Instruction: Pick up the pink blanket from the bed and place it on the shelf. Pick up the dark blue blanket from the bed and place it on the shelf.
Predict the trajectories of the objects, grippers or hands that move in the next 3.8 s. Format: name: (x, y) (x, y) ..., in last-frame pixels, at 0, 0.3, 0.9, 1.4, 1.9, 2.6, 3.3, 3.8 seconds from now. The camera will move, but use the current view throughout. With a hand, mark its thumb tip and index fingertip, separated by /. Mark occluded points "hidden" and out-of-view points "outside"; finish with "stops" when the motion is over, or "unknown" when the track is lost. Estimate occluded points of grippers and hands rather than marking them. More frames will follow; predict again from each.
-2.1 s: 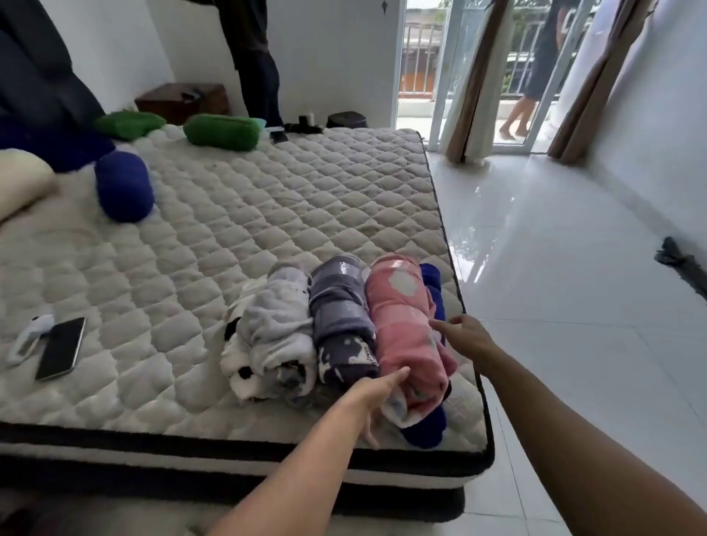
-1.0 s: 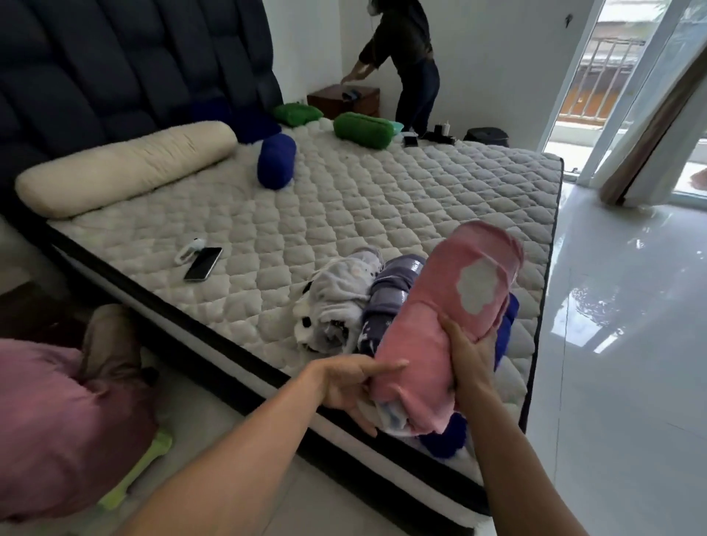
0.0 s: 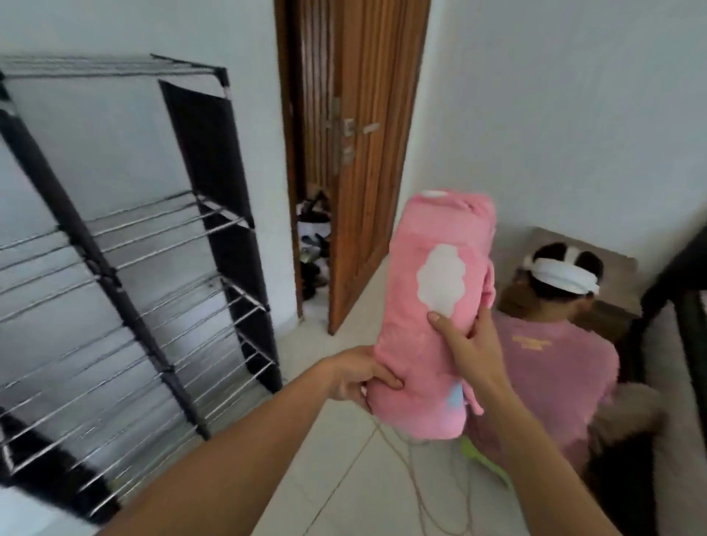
pink rolled blanket: (434, 315) (302, 268) (188, 200) (201, 199) (204, 198) hidden hidden hidden
left hand: (401, 391)/(406, 368) (307, 342)/(305, 325) (203, 220)/(202, 220) (207, 205)/(205, 209) (268, 271)/(266, 268) outside unknown
right hand: (431, 312)/(465, 290) (297, 265)/(318, 241) (175, 168)/(195, 159) (198, 173)/(208, 168) (287, 252)/(288, 247) outside unknown

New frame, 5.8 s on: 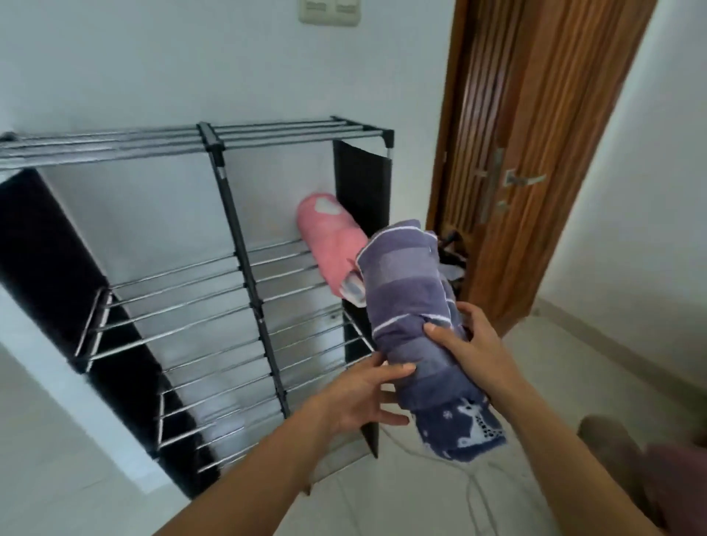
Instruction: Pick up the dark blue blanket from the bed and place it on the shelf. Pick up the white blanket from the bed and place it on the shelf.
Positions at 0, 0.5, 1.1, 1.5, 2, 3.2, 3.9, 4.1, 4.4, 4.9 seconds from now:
dark blue patterned rolled blanket: (420, 337) (294, 250) (280, 236) (277, 246) (278, 256) stops
left hand: (421, 373)/(416, 356) (290, 267)/(278, 248) (287, 258)/(270, 239) (290, 269)/(270, 249) (364, 351)/(367, 342) unknown
right hand: (425, 321)/(444, 297) (293, 238)/(304, 233) (291, 224)/(291, 228) (290, 243)/(291, 238) (395, 319)/(387, 314) unknown

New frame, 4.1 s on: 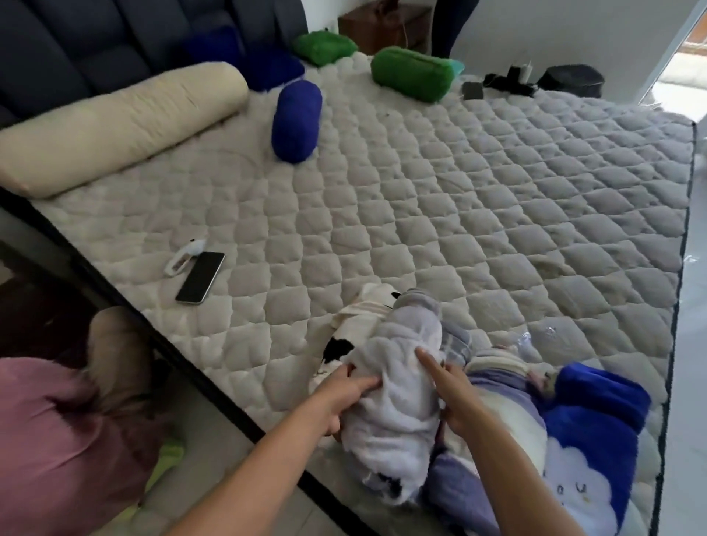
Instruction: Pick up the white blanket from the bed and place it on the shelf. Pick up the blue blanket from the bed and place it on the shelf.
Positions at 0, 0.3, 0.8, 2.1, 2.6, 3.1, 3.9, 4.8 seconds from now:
grayish white rolled blanket: (395, 392) (401, 390) (220, 433) hidden hidden hidden hidden hidden
left hand: (388, 375)/(372, 366) (400, 372)/(379, 360) (210, 435)/(138, 373) unknown
right hand: (416, 346)/(419, 357) (415, 345)/(410, 353) (254, 366)/(255, 356) unknown

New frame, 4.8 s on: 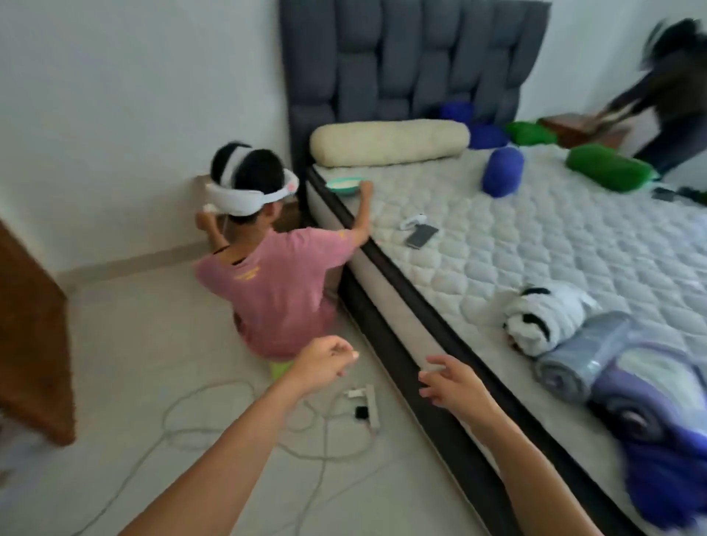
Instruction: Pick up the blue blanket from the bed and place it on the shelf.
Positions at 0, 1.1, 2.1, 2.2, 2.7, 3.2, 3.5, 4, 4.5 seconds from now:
blue rolled blanket with cloud face: (672, 477) (672, 477) outside outside (569, 295) (254, 354) outside hidden hidden
left hand: (354, 359)/(353, 361) outside outside outside (611, 271)/(594, 271) (242, 386)/(225, 357) outside unknown
right hand: (420, 374)/(421, 363) outside outside outside (632, 281)/(621, 273) (284, 355)/(267, 331) outside unknown

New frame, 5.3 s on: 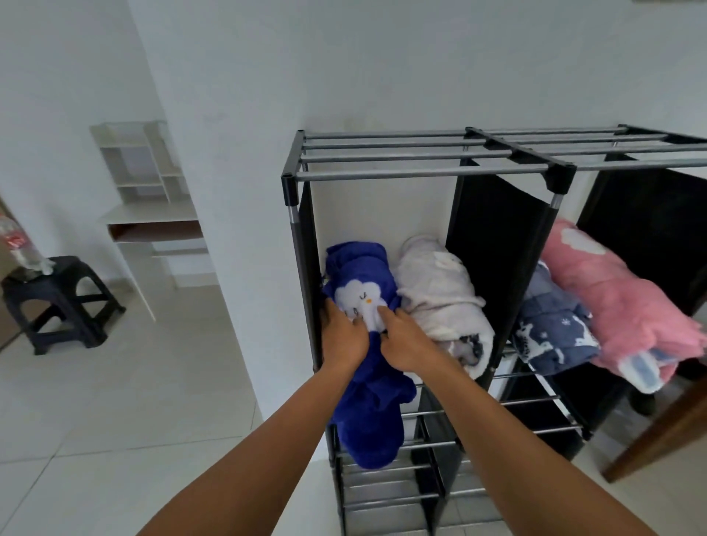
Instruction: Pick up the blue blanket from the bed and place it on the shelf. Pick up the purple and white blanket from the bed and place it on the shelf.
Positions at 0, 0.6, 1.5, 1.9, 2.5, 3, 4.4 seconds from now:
blue rolled blanket with cloud face: (368, 337) (361, 361) stops
left hand: (356, 313)/(335, 297) (525, 452)/(531, 438) unknown
right hand: (384, 335)/(380, 306) (563, 530)/(546, 513) unknown

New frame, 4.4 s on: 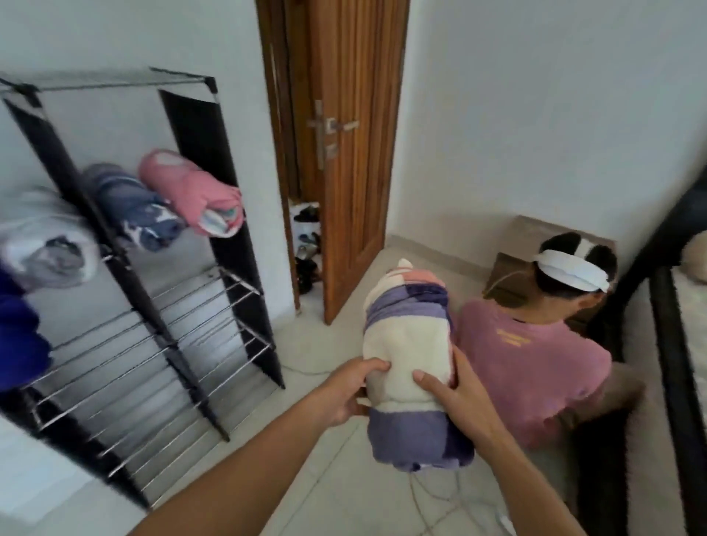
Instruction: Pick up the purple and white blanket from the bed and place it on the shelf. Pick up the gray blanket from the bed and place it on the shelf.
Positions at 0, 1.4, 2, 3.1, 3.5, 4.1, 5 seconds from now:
purple and white rolled blanket: (411, 365) (222, 283) (236, 285) (253, 285) (253, 285) hidden hidden
left hand: (388, 366)/(391, 364) (208, 289)/(213, 286) (224, 283)/(225, 282) (304, 296)/(300, 296) (495, 311)/(494, 314) outside outside
right hand: (411, 370)/(431, 338) (228, 269)/(233, 268) (259, 281)/(262, 292) (378, 302)/(374, 301) (639, 372)/(632, 364) outside outside

